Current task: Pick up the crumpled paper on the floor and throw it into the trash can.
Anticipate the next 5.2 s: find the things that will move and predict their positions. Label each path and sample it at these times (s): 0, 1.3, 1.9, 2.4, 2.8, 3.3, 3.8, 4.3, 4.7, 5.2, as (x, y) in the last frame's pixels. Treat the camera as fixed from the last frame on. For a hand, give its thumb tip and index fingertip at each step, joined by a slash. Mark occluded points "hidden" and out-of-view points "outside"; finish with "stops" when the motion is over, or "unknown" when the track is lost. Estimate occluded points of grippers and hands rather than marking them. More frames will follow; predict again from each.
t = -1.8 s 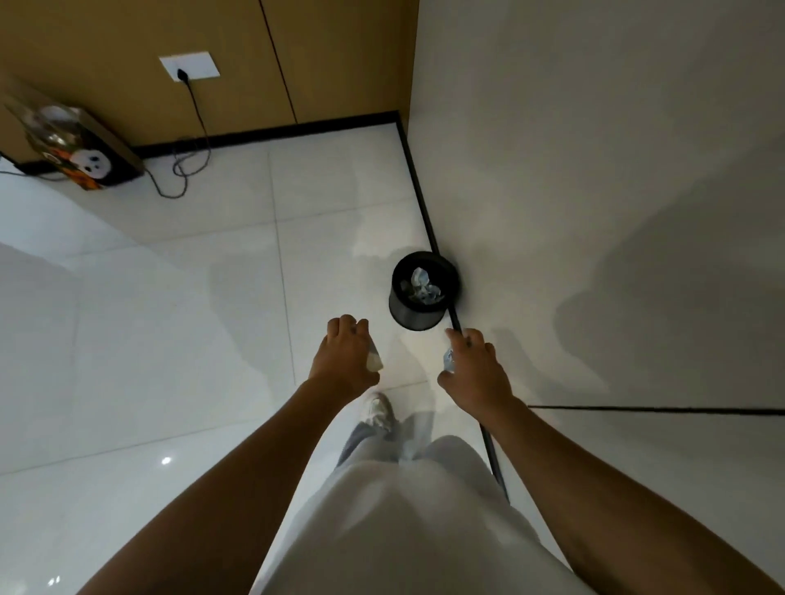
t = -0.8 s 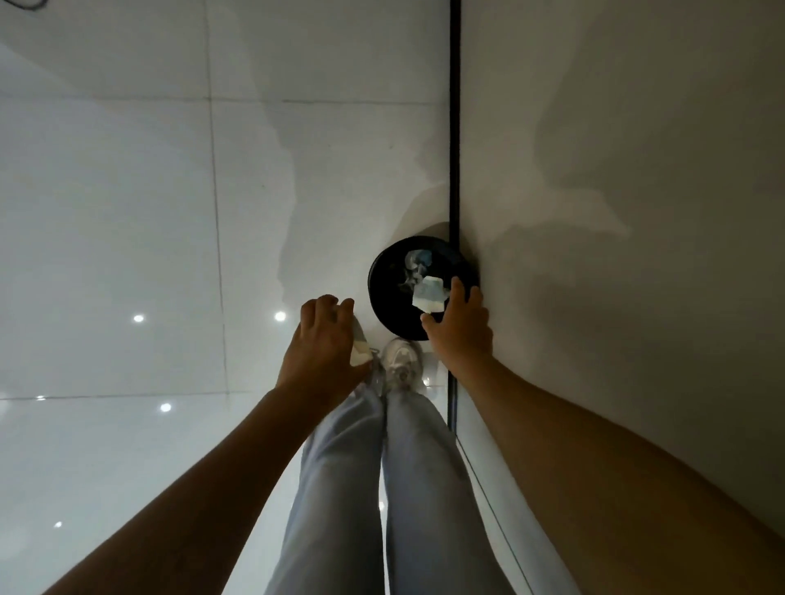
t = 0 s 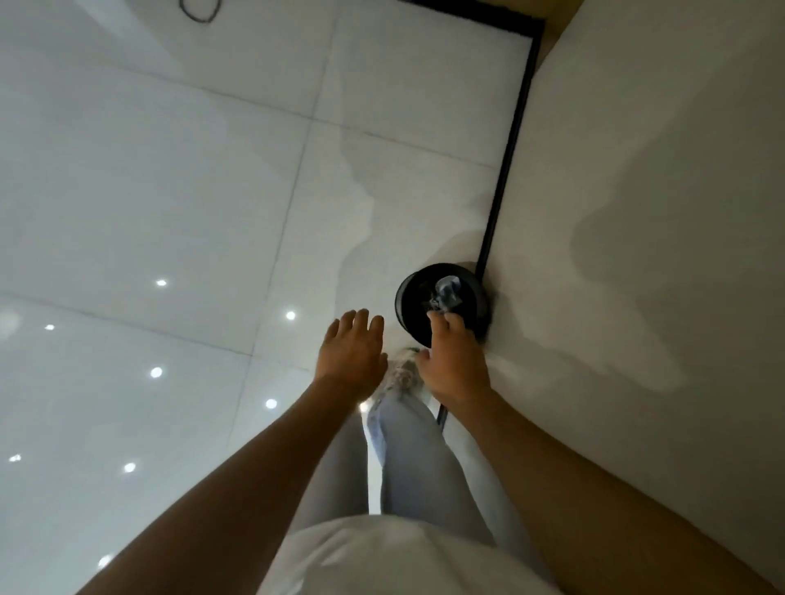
left hand: (388, 348)/(378, 311) outside outside outside outside outside outside outside outside outside
right hand: (421, 344)/(430, 306) outside outside outside outside outside outside outside outside outside

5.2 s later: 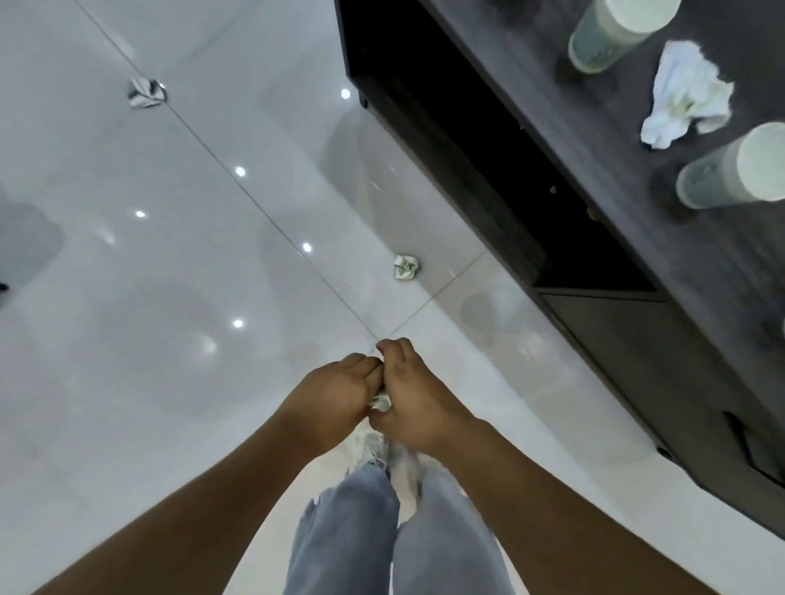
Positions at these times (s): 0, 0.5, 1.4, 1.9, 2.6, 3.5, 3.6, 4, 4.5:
crumpled green-white paper cup: (380, 401) (331, 282) (331, 283) (131, 276) hidden hidden hidden hidden outside
crumpled green-white paper ball: (406, 266) (406, 266) (382, 278) (223, 252) hidden hidden outside outside outside
left hand: (356, 407)/(372, 392) (325, 300)/(332, 259) (322, 305)/(325, 278) (125, 334)/(119, 266) unknown
right hand: (370, 406)/(376, 343) (410, 294)/(410, 255) (382, 282)/(375, 260) (223, 261)/(190, 229) unknown

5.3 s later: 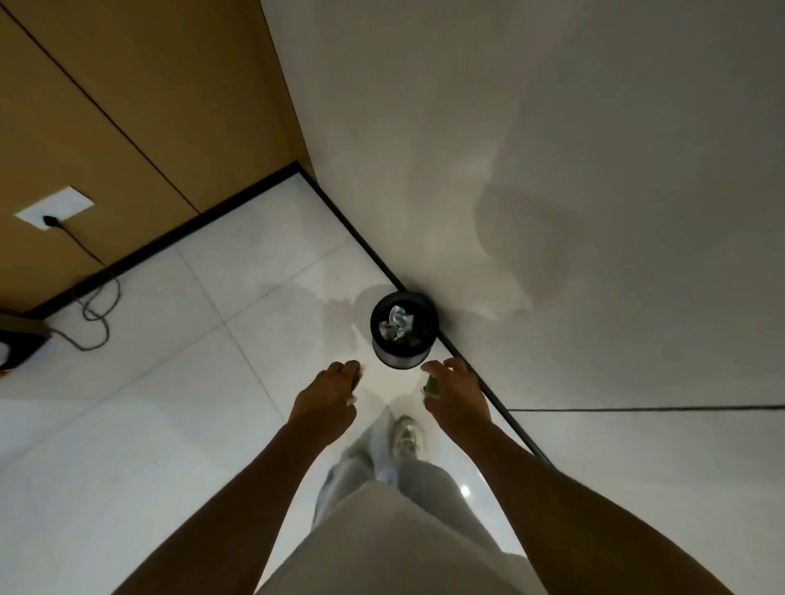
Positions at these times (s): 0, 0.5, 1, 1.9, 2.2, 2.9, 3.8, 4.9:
crumpled green-white paper cup: (357, 380) (355, 325) (402, 303) hidden hidden hidden hidden hidden
crumpled green-white paper ball: (430, 386) (407, 303) hidden hidden hidden hidden hidden hidden
left hand: (348, 397)/(358, 369) (351, 338)/(356, 317) (401, 319)/(400, 292) (510, 452)/(521, 431) outside outside unknown
right hand: (432, 393)/(423, 364) (400, 309)/(405, 285) (418, 331)/(425, 316) (515, 483)/(546, 463) outside outside unknown

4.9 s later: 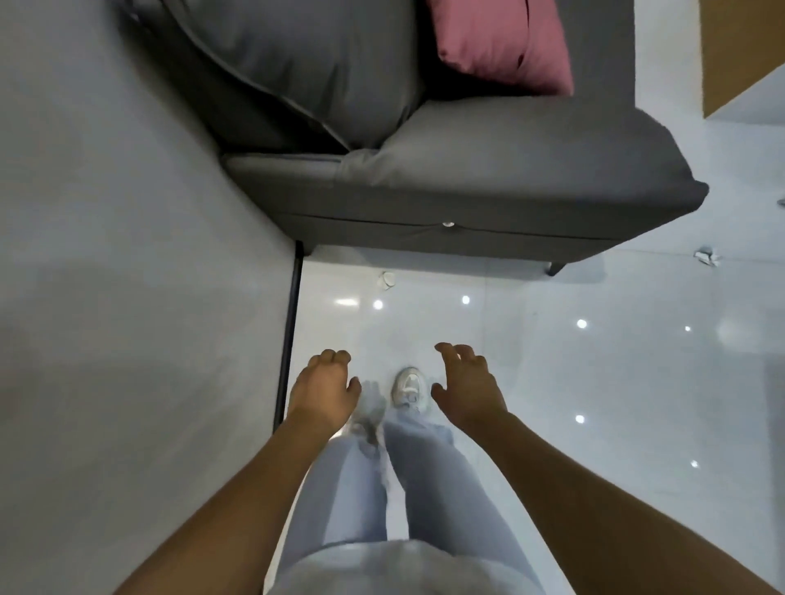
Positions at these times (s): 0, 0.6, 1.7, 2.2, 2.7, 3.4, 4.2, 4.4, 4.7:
crumpled white paper cup: (388, 280) (388, 280) (394, 305) (443, 331) (503, 357) (660, 328) outside outside outside
left hand: (353, 371)/(346, 353) (348, 305)/(345, 294) (374, 310)/(382, 285) (426, 341)/(449, 311) (495, 367)/(519, 346) (654, 336)/(669, 313) outside outside outside
right hand: (437, 380)/(438, 342) (399, 308)/(398, 287) (392, 316)/(397, 289) (424, 341)/(452, 304) (488, 360)/(517, 336) (673, 366)/(684, 357) outside outside outside

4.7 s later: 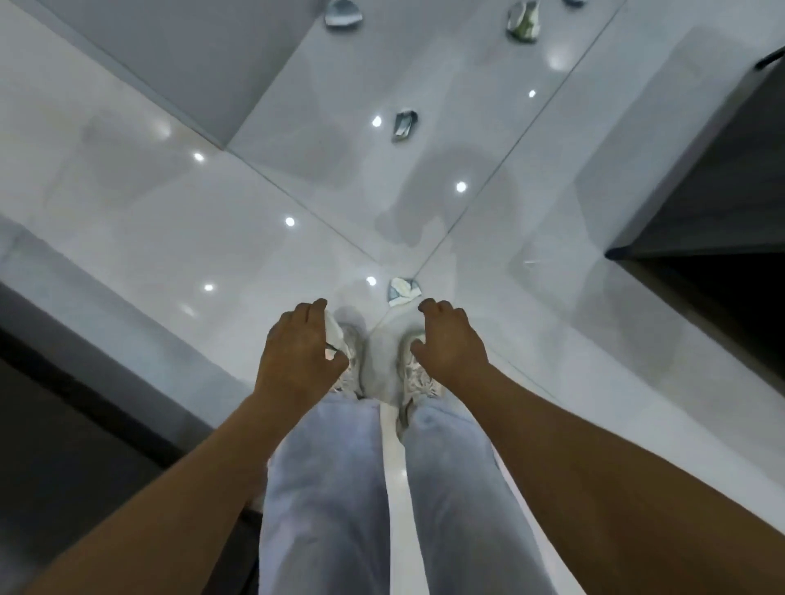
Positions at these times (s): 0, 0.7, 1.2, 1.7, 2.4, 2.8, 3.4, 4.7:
crumpled white paper cup: (334, 334) (358, 298) (392, 279) outside hidden hidden outside outside
crumpled blue-white paper cup: (404, 291) (396, 287) (437, 302) outside outside outside outside outside
left hand: (342, 351)/(322, 301) (364, 309)/(356, 283) (387, 300)/(389, 255) (508, 562)/(601, 454) unknown
right hand: (419, 337)/(424, 308) (393, 302)/(395, 277) (418, 312)/(437, 275) outside/(642, 533) outside outside outside outside

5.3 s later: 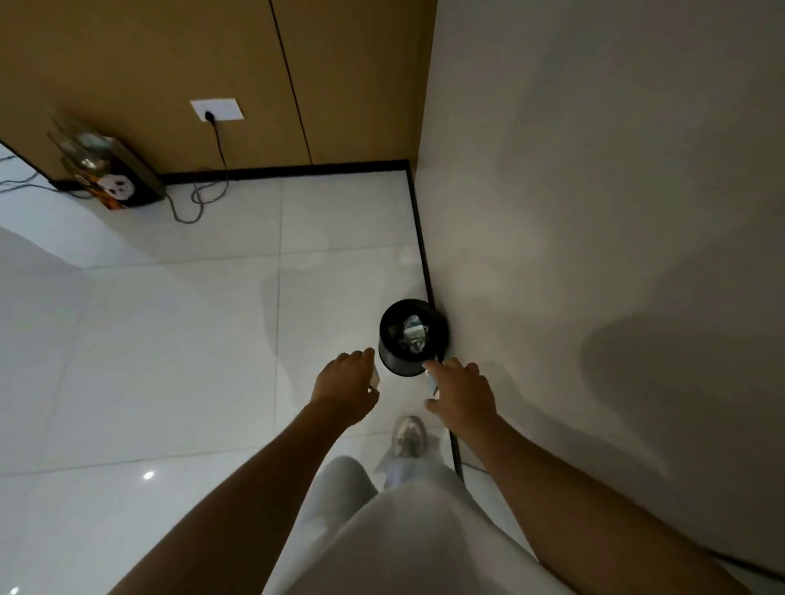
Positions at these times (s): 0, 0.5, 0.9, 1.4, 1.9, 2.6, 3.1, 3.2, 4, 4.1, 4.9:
crumpled white paper cup: (374, 378) (385, 310) (376, 307) (416, 301) (395, 292) hidden hidden hidden hidden hidden hidden
crumpled blue-white paper cup: (432, 380) (433, 311) (412, 297) hidden hidden hidden hidden hidden hidden hidden hidden
left hand: (375, 384)/(371, 354) (389, 323)/(379, 298) (384, 322)/(367, 298) (422, 318)/(406, 291) (368, 324)/(355, 314) outside unknown
right hand: (424, 394)/(425, 358) (421, 322)/(431, 289) (406, 314)/(415, 286) (430, 328)/(438, 310) (390, 318)/(387, 294) outside outside unknown

